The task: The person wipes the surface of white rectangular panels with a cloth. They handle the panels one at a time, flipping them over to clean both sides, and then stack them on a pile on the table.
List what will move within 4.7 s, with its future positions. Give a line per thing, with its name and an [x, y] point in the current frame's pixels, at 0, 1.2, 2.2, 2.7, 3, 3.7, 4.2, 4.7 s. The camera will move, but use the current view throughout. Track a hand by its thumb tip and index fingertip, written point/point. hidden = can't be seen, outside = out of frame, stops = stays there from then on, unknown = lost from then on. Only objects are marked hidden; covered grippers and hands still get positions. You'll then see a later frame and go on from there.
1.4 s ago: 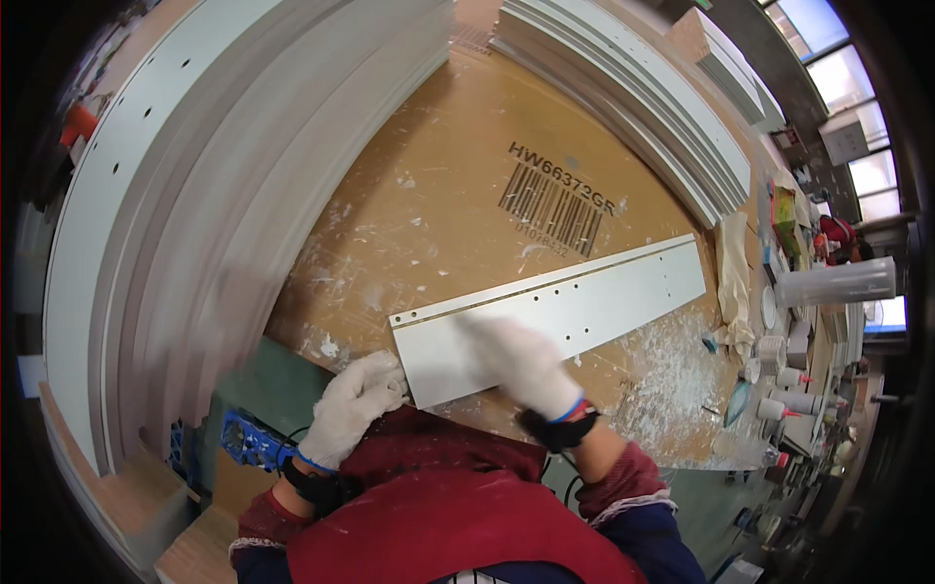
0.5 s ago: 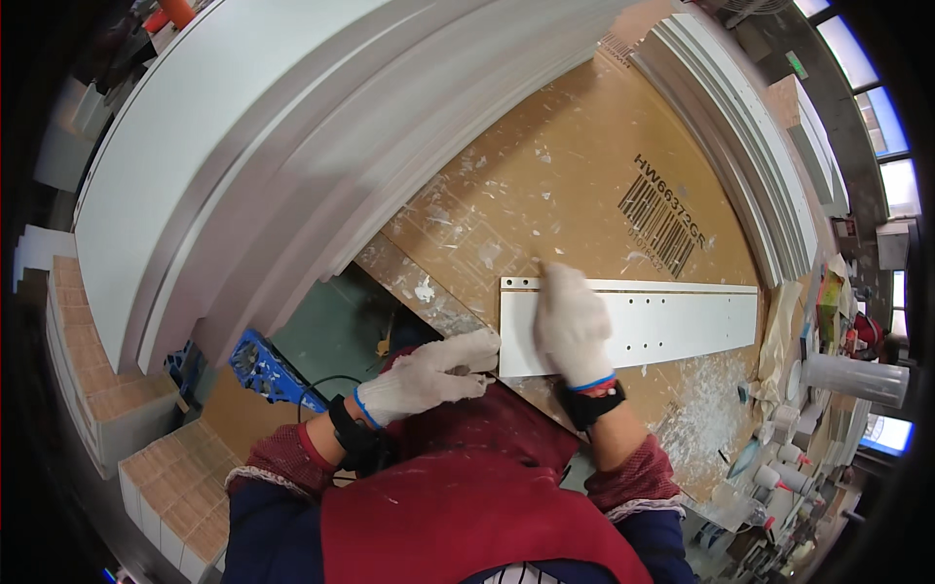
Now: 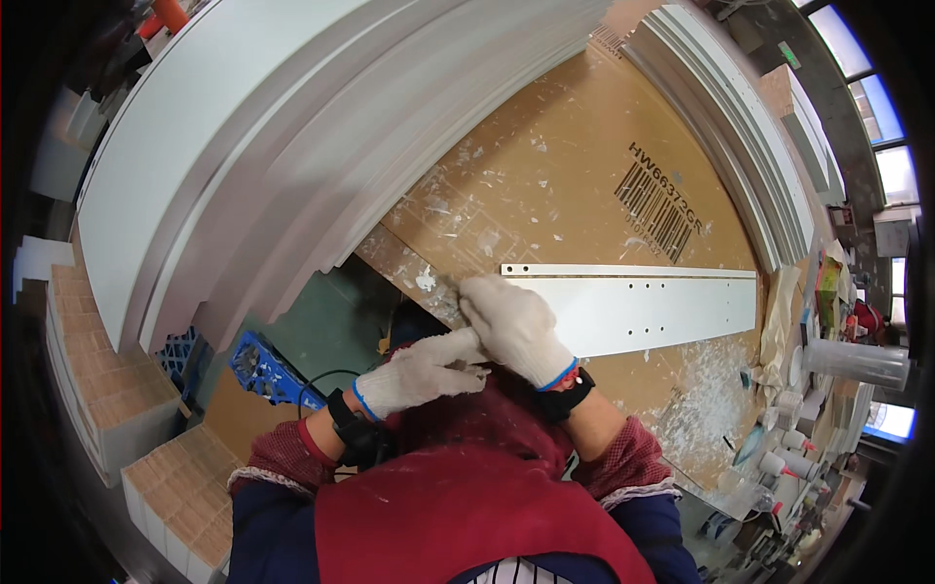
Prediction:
white rectangular panel with groove and holes: [640, 308] [640, 310] [679, 305] [680, 312] [675, 328] [640, 323] [625, 318] [617, 315]
small metal scraper blade: [454, 285] [510, 342] [749, 318] [744, 325] [776, 313] [600, 301] [660, 278] [700, 278]
left hand: [476, 382]/[497, 346] [431, 335]/[426, 299] [482, 373]/[526, 309] [484, 372]/[515, 307] [463, 373]/[486, 322] [436, 327]/[432, 319] [422, 301]/[430, 297] [414, 295]/[417, 290]
right hand: [490, 298]/[485, 281] [531, 366]/[525, 349] [744, 326]/[739, 334] [741, 333]/[736, 338] [771, 322]/[767, 328] [620, 326]/[621, 327] [672, 310]/[670, 302] [712, 303]/[711, 289]

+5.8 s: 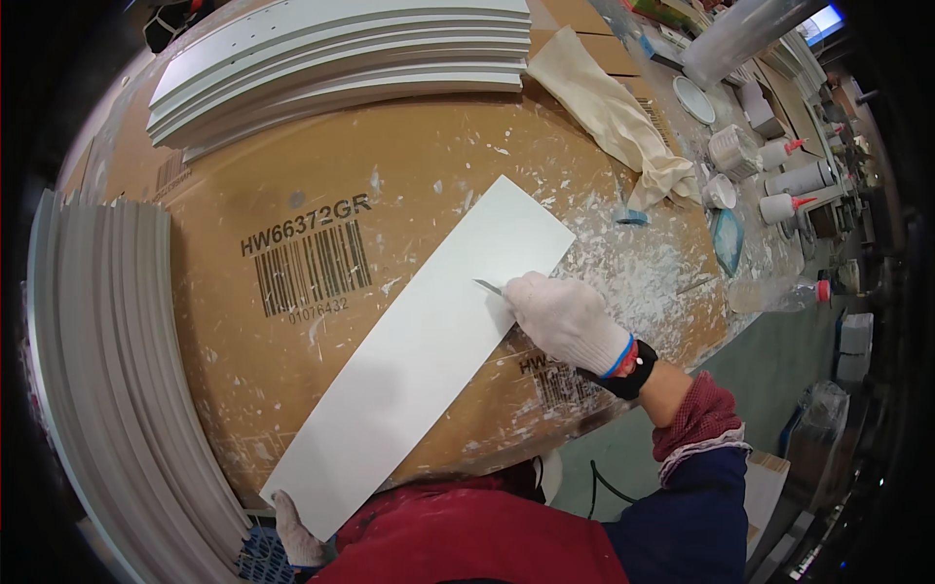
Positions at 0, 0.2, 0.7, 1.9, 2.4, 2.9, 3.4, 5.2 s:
white rectangular panel with groove and holes: [424, 350] [428, 349] [410, 369] [369, 429] [338, 467] [342, 462] [336, 469] [355, 459]
small metal scraper blade: [488, 286] [583, 192] [497, 253] [324, 514] [339, 485] [383, 352] [324, 363] [385, 361]
left hand: [279, 498]/[292, 483] [282, 498]/[292, 483] [260, 498]/[289, 468] [344, 496]/[318, 468] [280, 501]/[295, 473] [277, 489]/[297, 462] [302, 501]/[311, 463] [282, 494]/[298, 469]
right hand: [526, 285]/[529, 275] [580, 216]/[587, 211] [508, 284]/[510, 283] [336, 521]/[335, 516] [351, 521]/[353, 509] [382, 413]/[396, 400] [332, 404]/[339, 389] [380, 406]/[388, 395]

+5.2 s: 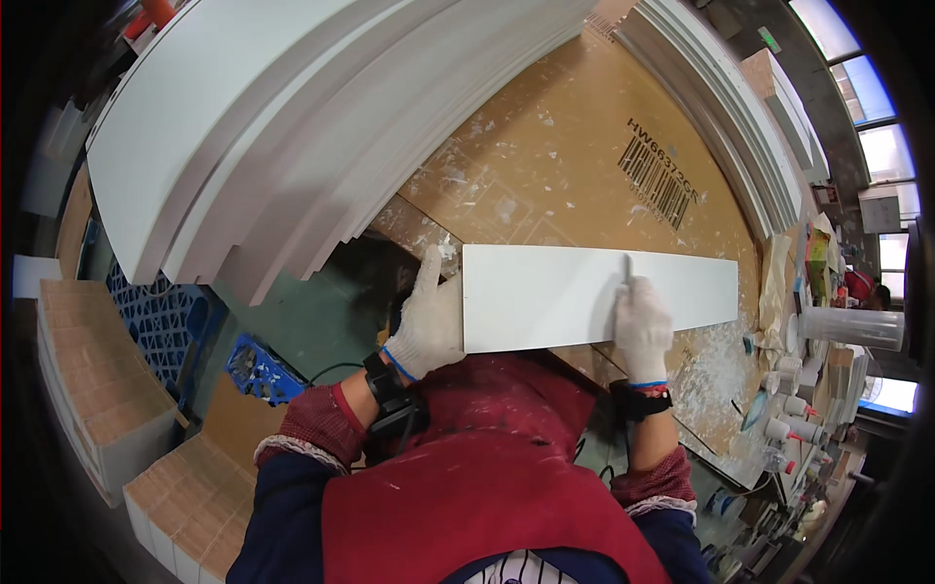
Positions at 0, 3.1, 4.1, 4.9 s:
white rectangular panel with groove and holes: [611, 293] [655, 347] [549, 300] [522, 305]
small metal scraper blade: [628, 269] [741, 403] stops
left hand: [436, 251]/[496, 252] [459, 331]/[469, 286] [343, 313]/[355, 310] [332, 322]/[342, 317]
right hand: [620, 285]/[625, 286] [702, 359]/[696, 341] [566, 367]/[583, 295] [667, 289]/[684, 253]

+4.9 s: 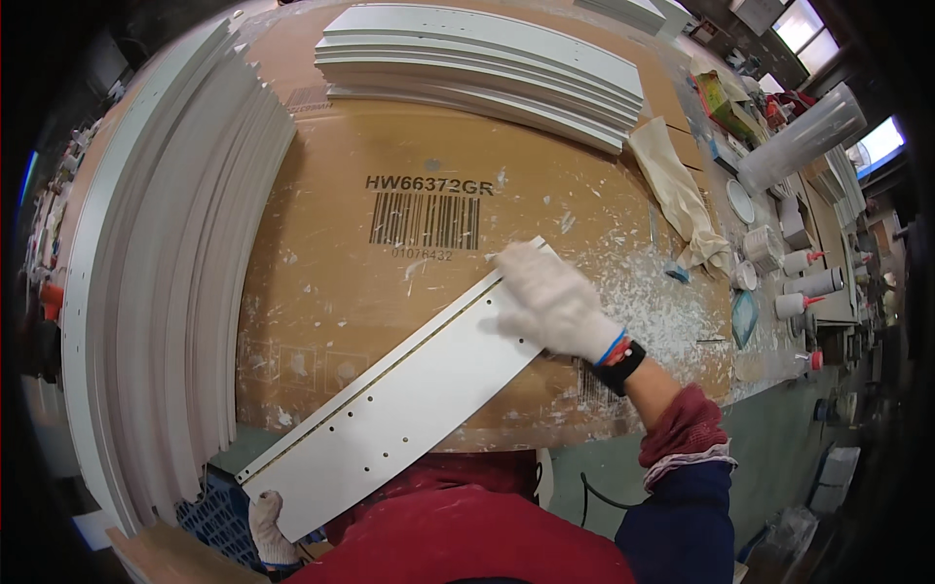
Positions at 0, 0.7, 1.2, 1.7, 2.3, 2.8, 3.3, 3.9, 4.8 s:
white rectangular panel with groove and holes: [416, 391] [425, 380] [426, 378] [433, 381] [431, 384] [434, 383] [436, 385] [366, 427] [342, 456]
small blue sanding block: [676, 273] [677, 271] [558, 234] [545, 226] [543, 223] [565, 222] [609, 303] [386, 399] [204, 491]
left hand: [271, 489]/[278, 481] [261, 482]/[267, 473] [267, 481]/[271, 478] [272, 483]/[275, 475] [272, 482]/[275, 470] [273, 479]/[277, 474] [262, 486]/[275, 466] [295, 494]/[298, 458] [319, 502]/[319, 465]
right hand: [510, 315]/[517, 257] [681, 279]/[686, 261] [567, 229]/[566, 219] [550, 218]/[550, 208] [552, 220]/[552, 208] [573, 218]/[575, 204] [621, 294]/[620, 283] [431, 372]/[417, 346] [246, 471]/[219, 447]

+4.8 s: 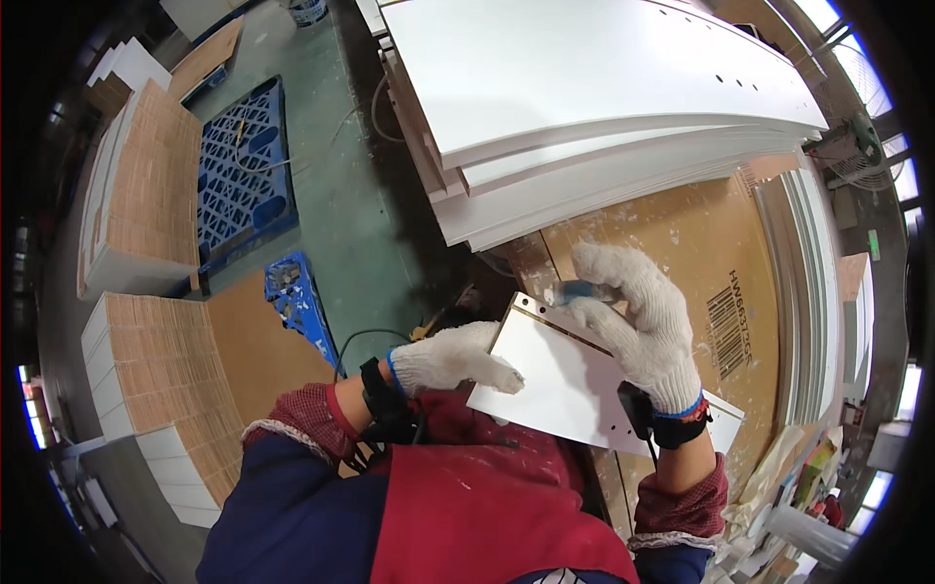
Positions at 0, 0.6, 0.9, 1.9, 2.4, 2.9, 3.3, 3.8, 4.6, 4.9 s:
white rectangular panel with groove and holes: [602, 391] [603, 399] [607, 389] [627, 387] [629, 391] [618, 397] [623, 387] [707, 426] [711, 411] [706, 413]
small blue sanding block: [573, 292] [560, 310] [648, 311] [707, 529] [707, 529] [707, 529] [703, 521] [709, 506] [609, 493] [692, 485]
left hand: [518, 386]/[539, 358] [514, 387]/[539, 351] [514, 373]/[533, 349] [469, 265]/[538, 310] [477, 263]/[542, 306] [474, 333]/[483, 322] [466, 324]/[483, 311] [623, 388]/[623, 376] [650, 381]/[647, 368] [642, 372]/[643, 364]
right hand: [569, 315]/[569, 266] [554, 323]/[538, 281] [660, 339]/[666, 300] [475, 398]/[501, 341] [482, 440]/[470, 421] [630, 475]/[618, 464] [698, 526]/[710, 517] [702, 500]/[726, 479] [585, 474]/[608, 438] [685, 482]/[712, 460]

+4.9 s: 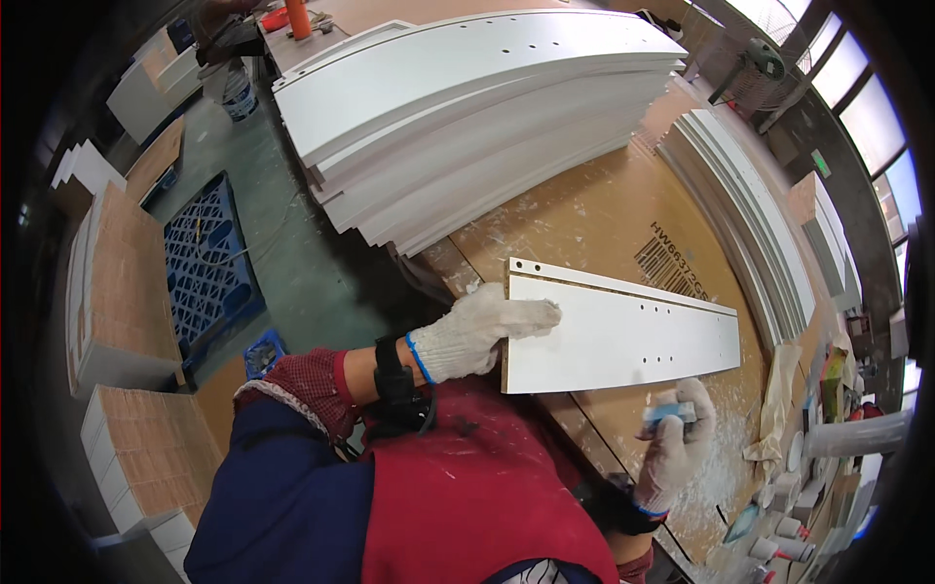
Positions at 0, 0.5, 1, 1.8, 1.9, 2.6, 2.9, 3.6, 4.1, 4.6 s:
white rectangular panel with groove and holes: [640, 333] [675, 343] [535, 108] [540, 127] [560, 130] [605, 106] [581, 104] [440, 23] [494, 70] [501, 61]
left hand: [551, 312]/[560, 311] [511, 334]/[523, 317] [229, 242]/[255, 223] [255, 312]/[265, 334] [246, 396]/[244, 406] [196, 222]/[222, 215] [318, 144]/[305, 94] [318, 86]/[326, 88] [262, 123]/[302, 145] [258, 101]/[293, 131]
right hand: [665, 419]/[686, 388] [756, 407]/[742, 377] [731, 83]/[699, 85] [652, 46]/[649, 58] [659, 51]/[657, 60] [660, 52]/[667, 70] [649, 50]/[663, 74] [369, 135]/[360, 98] [697, 19]/[705, 39] [656, 31]/[648, 45]

